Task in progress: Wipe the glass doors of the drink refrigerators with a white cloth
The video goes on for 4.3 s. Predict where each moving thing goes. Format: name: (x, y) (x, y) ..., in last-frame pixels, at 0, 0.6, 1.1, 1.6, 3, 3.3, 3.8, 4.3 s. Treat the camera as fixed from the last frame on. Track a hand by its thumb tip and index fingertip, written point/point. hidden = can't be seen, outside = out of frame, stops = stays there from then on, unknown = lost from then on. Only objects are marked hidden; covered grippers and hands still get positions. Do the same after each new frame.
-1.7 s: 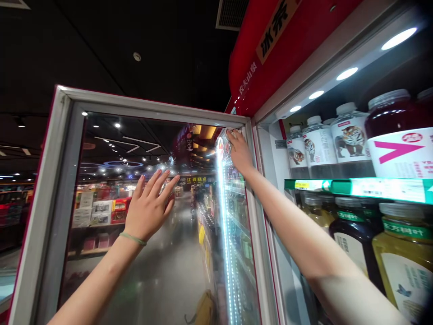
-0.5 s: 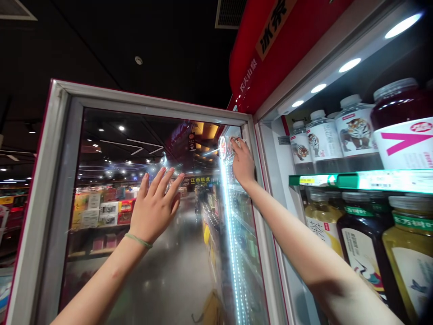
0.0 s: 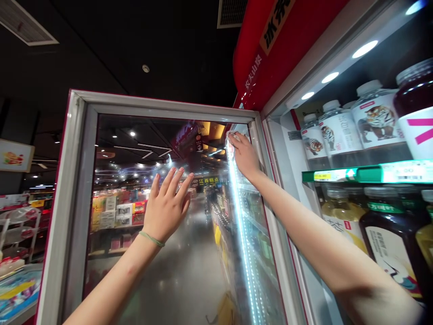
white cloth: (234, 135) (204, 147) (220, 151) (253, 170) (218, 168) (219, 158) (219, 177) (250, 185)
left hand: (189, 195)/(195, 174) (190, 195)/(195, 174) (189, 195)/(195, 174) (192, 197)/(198, 175) (189, 197)/(194, 177) (189, 197)/(194, 178) (191, 203)/(199, 183) (210, 224)/(217, 202)
right hand: (236, 150)/(223, 137) (217, 156)/(198, 149) (227, 163)/(212, 153) (249, 180)/(240, 164) (229, 180)/(215, 167) (229, 174)/(214, 161) (233, 186)/(217, 176) (251, 203)/(239, 189)

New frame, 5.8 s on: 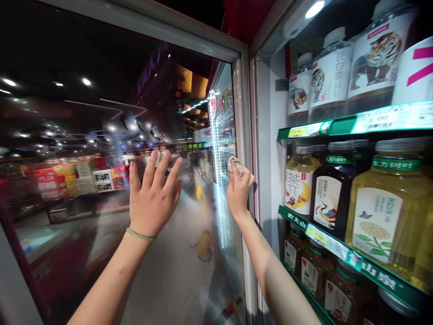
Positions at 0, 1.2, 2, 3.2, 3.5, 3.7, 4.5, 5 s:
white cloth: (233, 164) (227, 167) (229, 156) (229, 136) (201, 138) (207, 119) (166, 103) (125, 119)
right hand: (230, 182)/(225, 166) (224, 182)/(219, 164) (229, 164)/(224, 147) (222, 148)/(214, 131) (208, 146)/(195, 130) (208, 139)/(198, 122) (176, 125)/(156, 109) (147, 133)/(118, 119)

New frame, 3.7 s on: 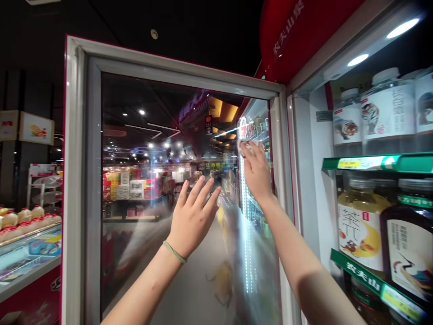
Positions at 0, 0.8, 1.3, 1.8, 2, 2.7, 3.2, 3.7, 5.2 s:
white cloth: (247, 146) (215, 134) (185, 146) (184, 145) (171, 126) (149, 116) (129, 104) (133, 91) (263, 132)
left hand: (215, 205)/(221, 189) (168, 201)/(176, 183) (150, 205)/(161, 185) (141, 210)/(150, 190) (141, 210)/(150, 189) (140, 209)/(150, 189) (140, 211)/(150, 189) (140, 209)/(150, 189) (136, 210)/(147, 192)
right hand: (247, 163)/(238, 149) (220, 151)/(207, 138) (198, 156)/(180, 146) (189, 156)/(170, 146) (183, 148)/(163, 137) (155, 137)/(131, 125) (140, 126)/(115, 118) (144, 112)/(121, 101) (260, 142)/(256, 128)

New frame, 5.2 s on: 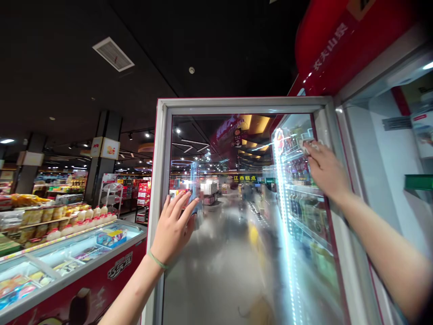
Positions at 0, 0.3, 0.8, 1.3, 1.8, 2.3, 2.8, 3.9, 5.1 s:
white cloth: (309, 145) (258, 162) (192, 179) (311, 177) (180, 182) (246, 188) (291, 196) (186, 163) (180, 187)
left hand: (189, 215)/(199, 200) (190, 217)/(199, 201) (188, 223)/(197, 205) (193, 225)/(204, 210) (185, 241)/(198, 224) (197, 242)/(207, 226) (217, 246)/(229, 230) (187, 250)/(194, 232) (189, 251)/(196, 231)
right hand: (307, 156)/(300, 142) (265, 175)/(252, 163) (204, 186)/(188, 186) (313, 193)/(297, 181) (190, 192)/(174, 191) (259, 202)/(237, 195) (291, 210)/(280, 192) (188, 185)/(174, 186) (188, 191)/(180, 193)

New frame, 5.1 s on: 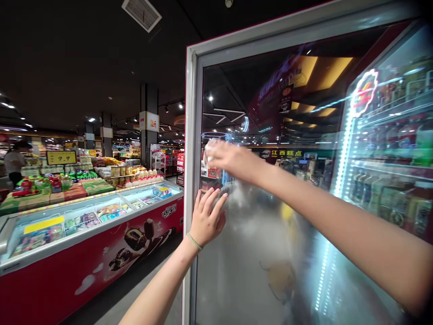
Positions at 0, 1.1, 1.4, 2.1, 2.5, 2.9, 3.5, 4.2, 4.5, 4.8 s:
white cloth: (212, 152) (248, 157) (250, 162) (279, 165) (283, 167) (288, 177) (375, 190) outside (389, 203) (355, 207)
left hand: (221, 211)/(227, 195) (220, 213)/(228, 198) (220, 213)/(229, 199) (226, 214)/(236, 199) (239, 217)/(249, 204) (247, 220)/(257, 206) (251, 222)/(263, 207) (268, 230)/(285, 217) stops
right hand: (220, 156)/(212, 159) (252, 172)/(232, 171) (255, 176)/(235, 175) (279, 183)/(254, 178) (291, 187)/(266, 178) (303, 192)/(277, 182) (360, 205)/(335, 187) (401, 229)/(390, 202) (370, 226)/(365, 203) (353, 231)/(355, 207)

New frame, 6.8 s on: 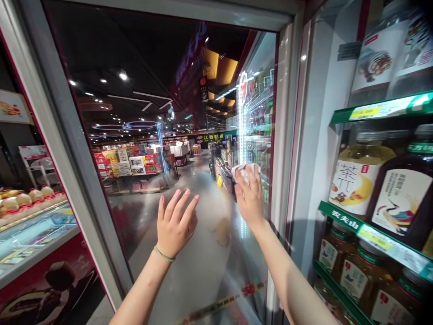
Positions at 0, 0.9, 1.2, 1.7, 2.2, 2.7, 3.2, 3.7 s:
white cloth: (242, 173) (205, 168) (203, 160) (190, 172) (180, 158) (149, 174) (161, 171) (158, 167)
left hand: (191, 210)/(198, 197) (188, 211)/(197, 198) (187, 211)/(195, 199) (157, 218)/(163, 202) (145, 223)/(150, 207) (143, 222)/(149, 207) (144, 223)/(149, 208) (145, 227)/(149, 210)
right hand: (233, 184)/(231, 168) (211, 182)/(199, 169) (209, 179)/(197, 166) (195, 181)/(176, 174) (185, 177)/(160, 172) (169, 181)/(141, 183) (168, 181)/(143, 182) (175, 182)/(149, 183)

